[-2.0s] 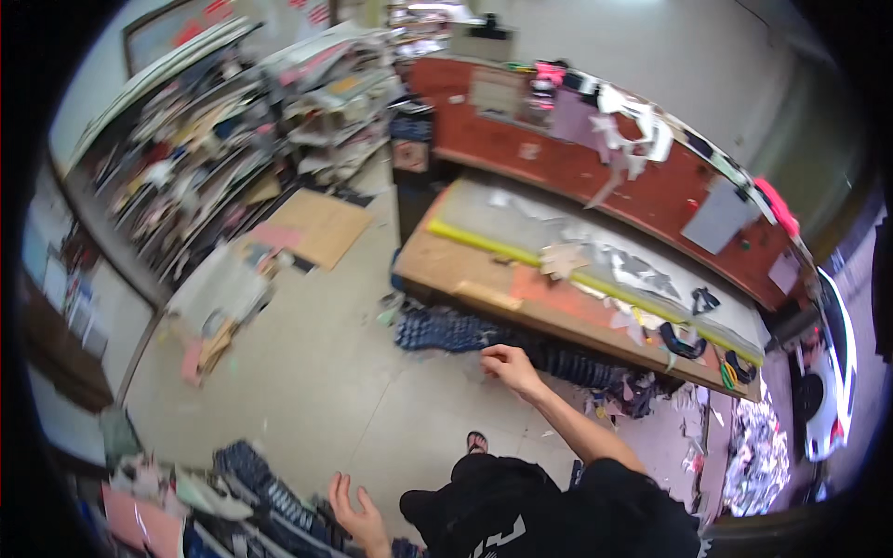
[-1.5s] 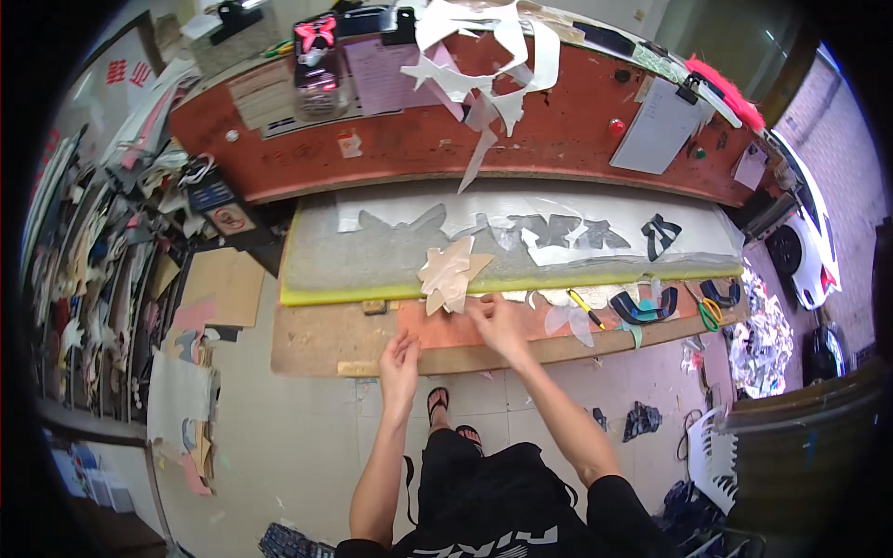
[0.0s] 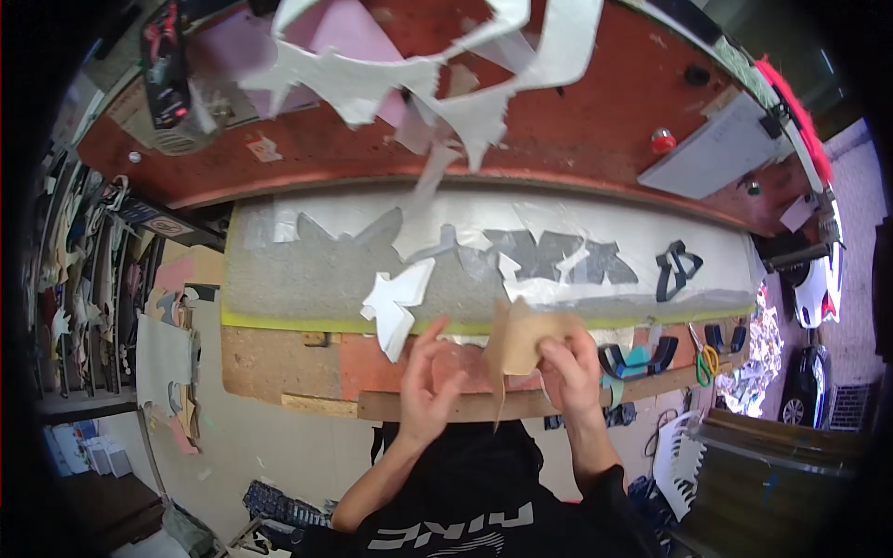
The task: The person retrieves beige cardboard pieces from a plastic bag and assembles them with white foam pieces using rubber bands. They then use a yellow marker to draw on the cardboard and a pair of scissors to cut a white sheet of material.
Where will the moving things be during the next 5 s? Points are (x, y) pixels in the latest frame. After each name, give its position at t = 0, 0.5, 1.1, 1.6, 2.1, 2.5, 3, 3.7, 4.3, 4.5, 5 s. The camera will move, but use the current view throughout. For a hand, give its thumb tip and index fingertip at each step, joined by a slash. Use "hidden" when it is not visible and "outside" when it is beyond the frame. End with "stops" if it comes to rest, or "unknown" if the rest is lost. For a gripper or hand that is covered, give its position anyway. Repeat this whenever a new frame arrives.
beige cardboard pieces: (522, 346) (513, 379) (513, 355) (467, 355) (312, 379) (412, 373) (476, 371) (492, 418) (554, 385) (555, 338) (539, 333)
white foam pieces: (395, 303) (395, 303) (395, 303) (395, 303) (396, 310) (407, 312) (450, 344) (490, 383) (549, 350) hidden hidden
left hand: (462, 375)/(455, 336) (468, 372)/(500, 358) (470, 348)/(501, 331) (450, 364)/(477, 342) (301, 395)/(330, 369) (400, 392)/(421, 379) (456, 384)/(436, 382) (475, 418)/(496, 417) (526, 379)/(537, 380) (539, 349)/(549, 348) (546, 352)/(545, 329)
right hand: (535, 348)/(532, 326) (531, 347)/(530, 313) (545, 307)/(546, 302) (517, 298)/(514, 291) (416, 296)/(400, 267) (431, 319)/(413, 282) (498, 375)/(468, 364) (507, 405)/(498, 376) (586, 350)/(577, 330) (758, 170)/(758, 149) (725, 20)/(722, 19)

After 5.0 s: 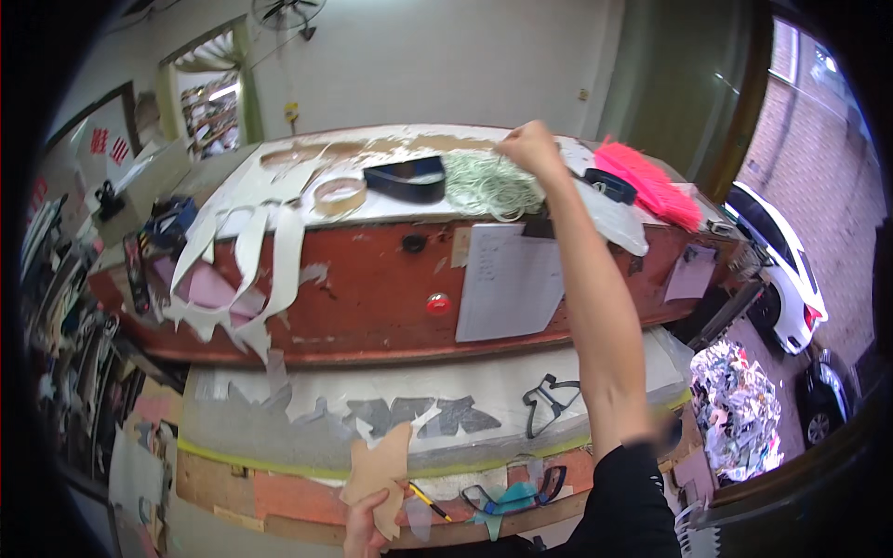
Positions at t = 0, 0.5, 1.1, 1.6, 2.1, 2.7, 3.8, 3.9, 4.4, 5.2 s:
beige cardboard pieces: (378, 474) (348, 478) (349, 487) (340, 490) (324, 488) (347, 494) (339, 472) (341, 474) (335, 478) (325, 470)
pale green rubber band: hidden hidden hidden hidden (375, 488) hidden (416, 468) (420, 477) (409, 493) (392, 517)
left hand: (383, 488)/(392, 473) (347, 492)/(364, 479) (336, 490)/(367, 486) (331, 498)/(349, 487) (309, 503)/(345, 488) (346, 504)/(360, 495) (342, 486)/(358, 477) (343, 485)/(363, 479) (337, 490)/(353, 482) (328, 483)/(341, 475)
right hand: (501, 147)/(506, 146) (414, 416)/(406, 408) (358, 528)/(362, 510) (350, 510)/(355, 496) (348, 506)/(353, 499) (439, 450)/(446, 445) (410, 477)/(403, 472) (402, 468)/(390, 463) (405, 485)/(388, 470) (493, 162)/(499, 159)

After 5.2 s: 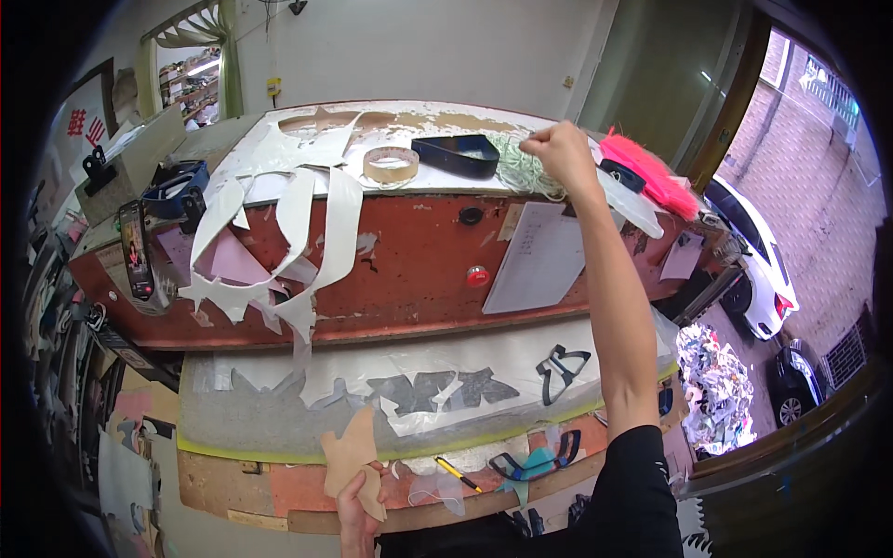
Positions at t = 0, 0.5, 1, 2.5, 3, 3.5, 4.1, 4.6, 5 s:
beige cardboard pieces: (353, 458) (339, 454) (348, 456) (316, 465) (361, 463) (380, 499) (448, 475) (384, 438) (553, 371)
white foam pieces: hidden hidden hidden hidden (372, 455) (391, 492) hidden hidden hidden
pale green rubber band: hidden (447, 424) (425, 462) (377, 488) (411, 479) (402, 516) (436, 503) (350, 456) (500, 395)
yellow marker: (458, 474) (458, 474) (458, 474) (458, 474) (458, 474) (458, 474) (458, 474) (441, 474) (583, 369)
left hand: (358, 471)/(370, 460) (361, 474)/(375, 465) (373, 483)/(379, 467) (325, 471)/(364, 472) (367, 476)/(395, 480) (384, 501)/(407, 513) (409, 477)/(416, 487) (324, 443)/(333, 442) (471, 378)/(472, 385)
right hand: (529, 143)/(531, 140) (465, 410)/(455, 401) (447, 462)/(429, 437) (431, 482)/(414, 467) (430, 470)/(440, 434) (421, 504)/(412, 493) (459, 490)/(454, 484) (454, 483)/(453, 476) (575, 383)/(579, 376)

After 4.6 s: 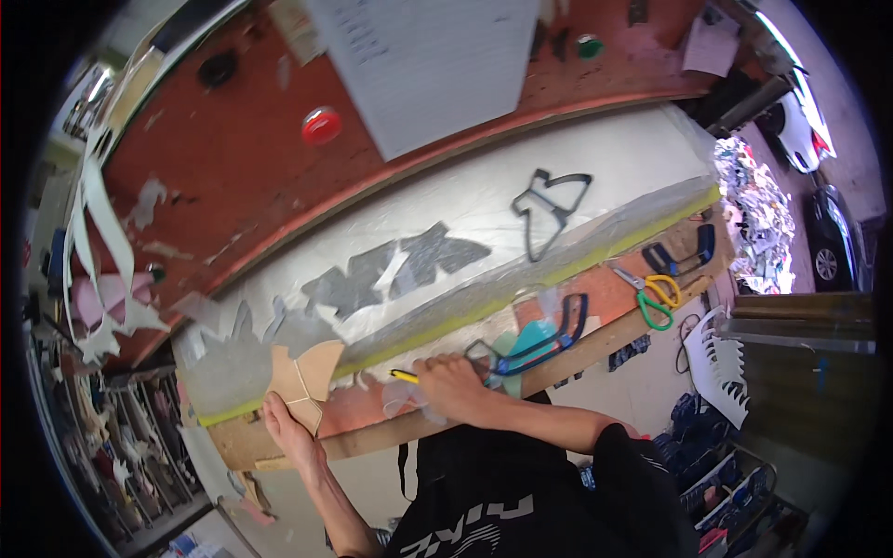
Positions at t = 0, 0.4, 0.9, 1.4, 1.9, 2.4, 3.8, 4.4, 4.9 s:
beige cardboard pieces: (303, 381) (497, 242) (511, 195) (517, 197) (505, 199) (493, 175) stops
pale green rubber band: (303, 391) (459, 260) (495, 232) (496, 228) (488, 228) hidden (472, 219) hidden hidden
yellow marker: (410, 377) (575, 205) (619, 261) (517, 179) (546, 194) (554, 200) (529, 196) (526, 202) (523, 206)
black butterfly-shaped cutting die: (550, 212) (549, 206) (618, 280) (632, 270) stops
left hand: (270, 392)/(282, 382) (412, 248)/(420, 254) (453, 215)/(453, 229) (461, 205)/(457, 224) (461, 205)/(456, 224) (503, 212)/(460, 194) (451, 200)/(435, 193) (482, 212)/(437, 190) (482, 213)/(438, 189)
right hand: (431, 382)/(428, 372) (566, 226)/(573, 214) (620, 262)/(622, 259) (489, 168)/(483, 191) (504, 203)/(505, 206) (520, 210)/(520, 213) (499, 205)/(504, 207) (498, 209)/(501, 209) (496, 213)/(501, 213)

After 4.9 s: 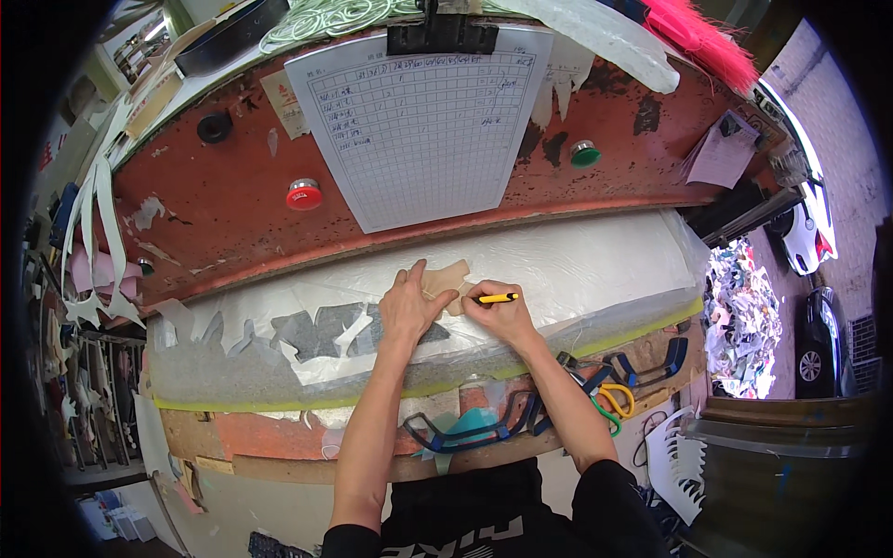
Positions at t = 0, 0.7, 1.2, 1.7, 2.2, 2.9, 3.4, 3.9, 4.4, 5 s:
yellow marker: (495, 299) (502, 293) (502, 291) (507, 290) (508, 286) (516, 286) stops
right hand: (467, 300)/(472, 300) (472, 298)/(475, 299) (474, 295)/(478, 297) (478, 293)/(482, 297) (481, 291)/(486, 295) (488, 288)/(493, 293) stops

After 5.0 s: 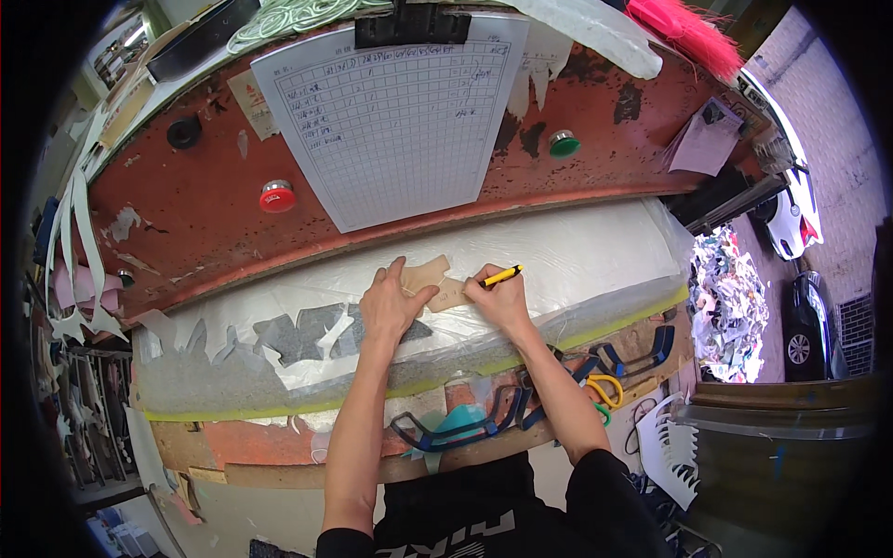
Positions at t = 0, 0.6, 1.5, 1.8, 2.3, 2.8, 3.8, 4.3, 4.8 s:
beige cardboard pieces: (428, 282) (403, 308) outside outside hidden hidden hidden hidden hidden
pale green rubber band: hidden (405, 314) outside outside hidden hidden hidden hidden hidden
yellow marker: (498, 276) (493, 297) hidden hidden hidden hidden (435, 417) stops
green and yellow scissors: (597, 393) (597, 393) (597, 393) (597, 393) (597, 393) (597, 393) (626, 414) (480, 422) (472, 377)
white sheet with cut-outs: (477, 259) (477, 259) (477, 259) (477, 259) (477, 259) (477, 259) (456, 285) (462, 286) (472, 282)
left hand: (435, 291)/(399, 258) (391, 304)/(374, 293) outside outside outside (330, 554)/(328, 545) (410, 359)/(409, 337) (414, 362)/(411, 344) (409, 362)/(407, 349)
right hand: (471, 283)/(475, 289) (471, 316)/(484, 322) outside outside outside (424, 542)/(424, 531) (619, 428)/(641, 403) (493, 402)/(461, 410) (469, 354)/(453, 369)

